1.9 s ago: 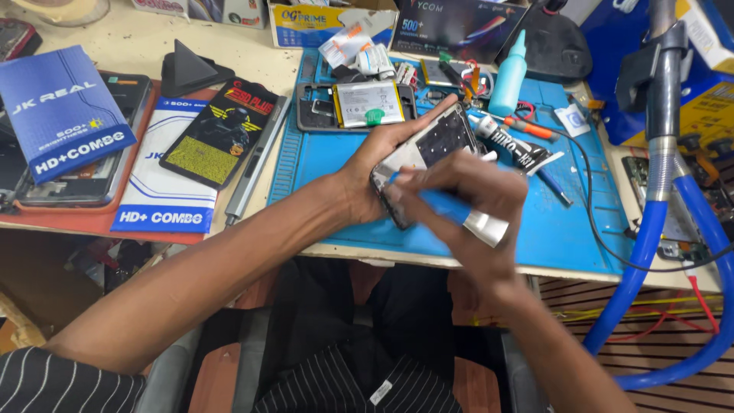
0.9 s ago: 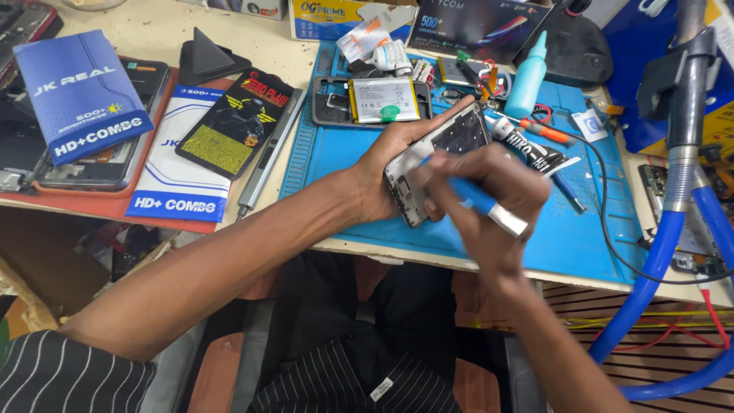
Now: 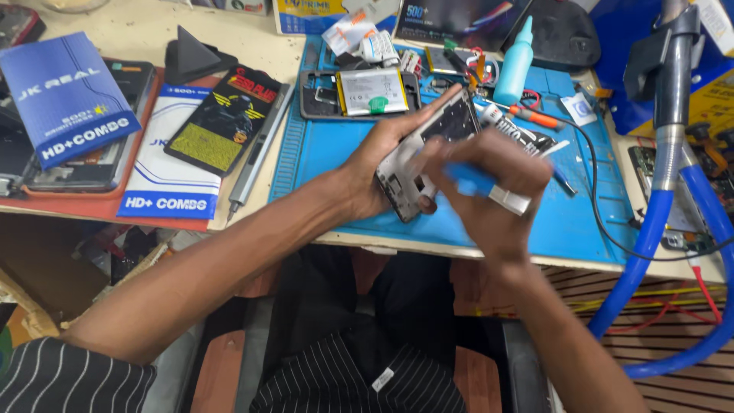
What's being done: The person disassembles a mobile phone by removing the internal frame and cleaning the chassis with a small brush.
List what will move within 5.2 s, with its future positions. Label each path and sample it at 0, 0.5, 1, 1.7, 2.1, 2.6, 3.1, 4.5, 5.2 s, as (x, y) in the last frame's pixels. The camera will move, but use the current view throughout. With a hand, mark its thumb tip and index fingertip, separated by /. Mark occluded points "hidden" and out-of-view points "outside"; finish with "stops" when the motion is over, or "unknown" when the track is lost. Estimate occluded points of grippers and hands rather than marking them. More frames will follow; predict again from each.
silver and black phone chassis: (425, 149) (425, 155) (427, 166) (427, 165) (432, 166) (431, 172) (418, 193) (420, 200) (413, 179)
blue-handled scraper knife: (473, 181) (479, 181) (520, 133) (513, 150) (538, 122) (545, 127) (496, 126) (561, 105) (447, 137)
left hand: (431, 99)/(461, 81) (433, 104)/(465, 92) (431, 109)/(462, 94) (439, 105)/(475, 91) (438, 111)/(465, 91) (439, 112)/(472, 91) (411, 104)/(453, 141) (387, 96)/(474, 118) (396, 87)/(442, 111)
right hand: (424, 165)/(443, 170) (437, 153)/(456, 151) (472, 120)/(483, 120) (478, 123)/(489, 123) (492, 111)/(502, 110) (494, 102)/(504, 99) (442, 113)/(456, 104) (517, 95)/(525, 79) (554, 111)/(552, 117)

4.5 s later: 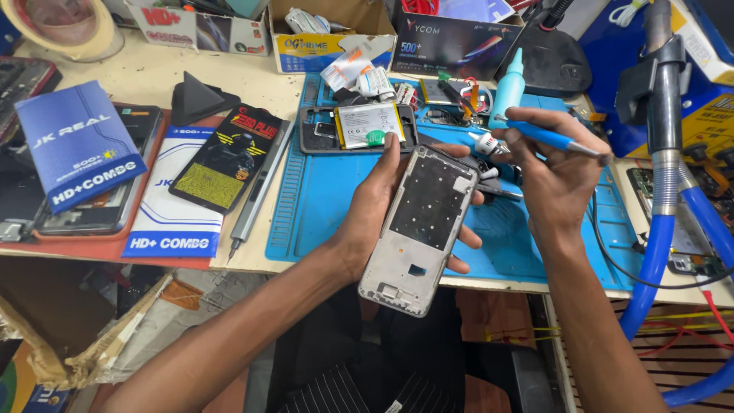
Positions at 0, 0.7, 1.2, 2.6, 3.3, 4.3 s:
silver and black phone chassis: (419, 229) (412, 207) (405, 203) (382, 186) (352, 59) (334, 73)
blue-handled scraper knife: (546, 138) (441, 167) stops
left hand: (384, 133)/(466, 151) (392, 123)/(437, 143) (385, 108)/(436, 138) (380, 85)/(420, 115) outside/(369, 14) outside/(353, 39)
right hand: (506, 127)/(512, 113) (543, 139)/(542, 145) (530, 164)/(541, 158) (431, 110)/(436, 118) (440, 96)/(457, 125) (432, 103)/(454, 130)

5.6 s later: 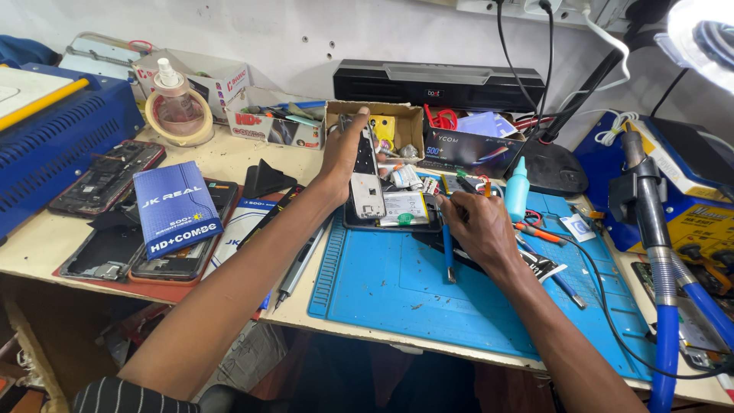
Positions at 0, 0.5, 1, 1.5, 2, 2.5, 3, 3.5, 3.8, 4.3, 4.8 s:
silver and black phone chassis: (365, 172) (346, 173) (425, 203) (449, 223) (434, 268) (432, 294) (413, 292) (406, 296) (407, 292) stops
blue toothbrush: hidden hidden hidden (439, 128) (459, 183) (462, 218) (463, 232) (443, 242) (483, 241) (471, 242) (465, 244)
left hand: (367, 109)/(370, 130) (318, 93)/(344, 117) (396, 128)/(430, 147) (454, 142)/(489, 179) (415, 189)/(466, 211) (412, 215)/(464, 237) (389, 215)/(441, 231) (385, 211)/(437, 239) (382, 212)/(436, 234) (364, 207)/(433, 232) (358, 204)/(432, 233)
right hand: (440, 200)/(456, 222) (397, 152)/(402, 148) (455, 120)/(450, 119) (471, 136)/(465, 127) (473, 206)/(469, 211) (480, 241)/(473, 213) (474, 247)/(467, 223) (474, 259)/(449, 239) (508, 253)/(476, 235) (499, 254)/(465, 233) (496, 257)/(462, 234)

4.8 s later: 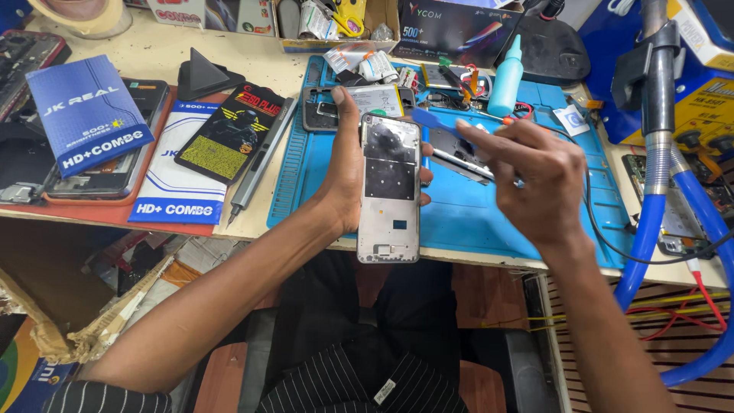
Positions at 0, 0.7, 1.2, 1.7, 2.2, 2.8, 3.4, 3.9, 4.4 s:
silver and black phone chassis: (389, 189) (401, 186) (385, 155) (411, 167) (404, 162) (395, 169) (406, 165) (406, 194) (401, 190)
blue toothbrush: (459, 135) (441, 136) (442, 132) (460, 124) (411, 137) (487, 125) (473, 115) (462, 125) (462, 140)
left hand: (329, 90)/(420, 126) (384, 106)/(407, 111) (329, 84)/(363, 67) (376, 99)/(450, 134) (366, 112)/(430, 120) (364, 131)/(430, 118) (372, 136)/(440, 112) (370, 109)/(430, 110) (371, 107)/(429, 106)
right hand: (494, 149)/(456, 122) (466, 167)/(440, 128) (436, 161)/(442, 129) (460, 151)/(455, 130) (459, 153)/(424, 137) (517, 140)/(487, 119) (470, 135)/(466, 116) (472, 137)/(465, 105) (481, 149)/(464, 126)

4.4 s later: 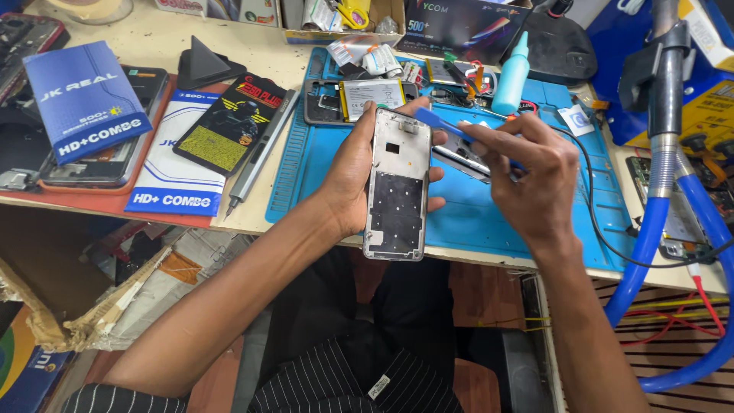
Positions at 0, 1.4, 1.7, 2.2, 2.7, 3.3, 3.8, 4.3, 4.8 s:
silver and black phone chassis: (398, 185) (401, 181) (402, 167) (354, 111) (392, 104) (404, 180) (413, 174) (388, 144) (362, 121)
blue toothbrush: (461, 134) (449, 136) (457, 125) (474, 185) (484, 102) (478, 115) (428, 132) (438, 147) (450, 163)
left hand: (369, 99)/(428, 98) (362, 90)/(433, 107) (359, 72)/(418, 81) (281, 32)/(321, 25) (230, 69)/(330, 35) (376, 103)/(429, 94) (370, 100)/(409, 74) (335, 84)/(371, 50) (293, 70)/(328, 36)
right hand: (480, 144)/(464, 120) (479, 149)/(460, 120) (473, 138)/(463, 107) (485, 184)/(476, 161) (456, 137)/(447, 116) (495, 136)/(474, 100) (450, 161)/(442, 126) (453, 178)/(435, 140) (457, 185)/(438, 155)

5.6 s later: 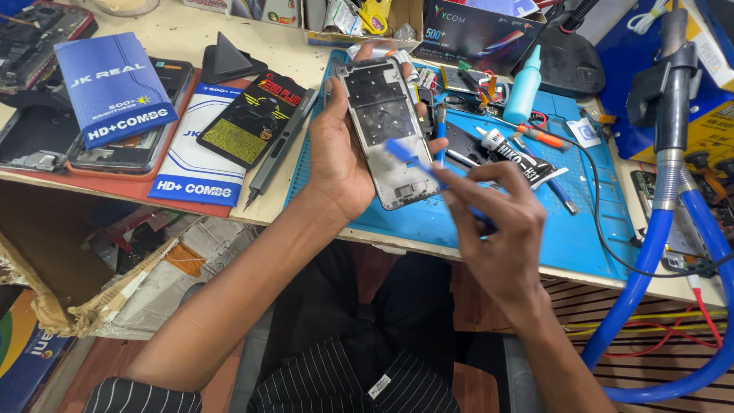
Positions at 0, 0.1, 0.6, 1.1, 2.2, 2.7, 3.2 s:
silver and black phone chassis: (389, 133) (391, 137) (415, 161) (405, 186) stops
blue toothbrush: (436, 178) (462, 164) (488, 123) hidden (470, 156) stops
white and blue HD+ Combo packet: (198, 148) (198, 148) (198, 148) (198, 148) (220, 159) (206, 154) (212, 65)
left hand: (325, 76)/(370, 44) (332, 77)/(378, 50) (415, 113)/(420, 99) (362, 125)/(339, 109) (244, 122)/(222, 79) (251, 105)/(220, 60) (216, 54)/(206, 3)
right hand: (455, 188)/(449, 162) (464, 179)/(461, 151) (497, 133)/(494, 109) (401, 128)/(394, 98) (326, 122)/(311, 98) (332, 122)/(318, 100) (333, 98)/(332, 38)

